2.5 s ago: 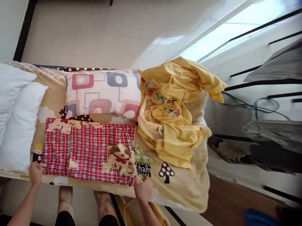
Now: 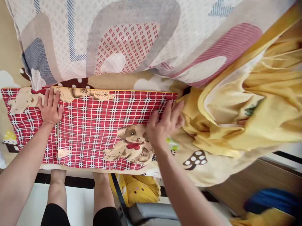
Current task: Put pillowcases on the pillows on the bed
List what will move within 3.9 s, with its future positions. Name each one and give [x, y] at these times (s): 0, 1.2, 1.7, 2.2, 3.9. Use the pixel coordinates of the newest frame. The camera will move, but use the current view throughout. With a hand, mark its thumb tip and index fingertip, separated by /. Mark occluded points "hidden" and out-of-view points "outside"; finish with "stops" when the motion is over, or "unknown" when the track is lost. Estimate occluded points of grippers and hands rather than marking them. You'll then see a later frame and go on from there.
left hand: [62, 105]/[57, 92] [83, 149]/[85, 141] [73, 153]/[76, 145] [42, 147]/[32, 140] [39, 166]/[31, 159]
right hand: [150, 113]/[164, 102] [101, 149]/[104, 142] [113, 152]/[117, 146] [31, 154]/[19, 149] [42, 163]/[41, 163]

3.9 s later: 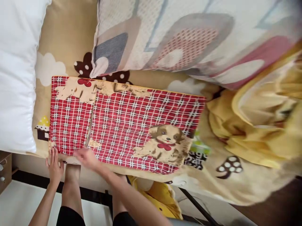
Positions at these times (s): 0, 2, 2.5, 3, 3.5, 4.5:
red plaid pillowcase with puppy print: [123, 126] [123, 126] [123, 126] [123, 126] [123, 126] [140, 125]
pink and grey patterned pillow: [182, 41] [62, 131] [47, 147] [45, 154] [37, 148] [71, 154]
left hand: [60, 159]/[56, 149] [97, 139]/[80, 70] [85, 127]/[94, 119] [101, 158]/[106, 132] [85, 182]/[101, 156] [95, 175]/[108, 172]
right hand: [76, 151]/[72, 152] [85, 145]/[88, 139] [94, 175]/[93, 150] [74, 168]/[72, 170] [83, 189]/[76, 191] [95, 139]/[92, 141]

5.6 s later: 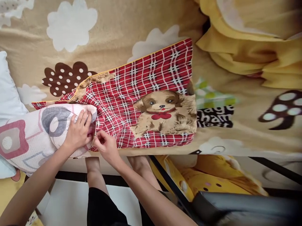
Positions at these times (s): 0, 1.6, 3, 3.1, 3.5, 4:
red plaid pillowcase with puppy print: [127, 105] [112, 118] [97, 131] [95, 132] [105, 134] [101, 137]
pink and grey patterned pillow: [40, 137] [35, 140] [47, 154] [48, 154] [52, 145] hidden
left hand: [90, 131]/[91, 114] [79, 144]/[83, 137] unknown
right hand: [95, 137]/[97, 141] [88, 138]/[87, 136] [72, 151]/[75, 154] [71, 153]/[73, 155] [64, 127]/[74, 122] [58, 125]/[58, 127]

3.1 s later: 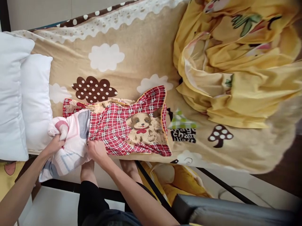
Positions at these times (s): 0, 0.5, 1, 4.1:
red plaid pillowcase with puppy print: [119, 128] [128, 130] [127, 130] outside
pink and grey patterned pillow: [67, 143] [72, 136] hidden hidden
left hand: [65, 139]/[68, 137] [60, 138]/[60, 137] unknown
right hand: [90, 145]/[90, 148] [91, 121]/[98, 119] [87, 118]/[85, 120] unknown

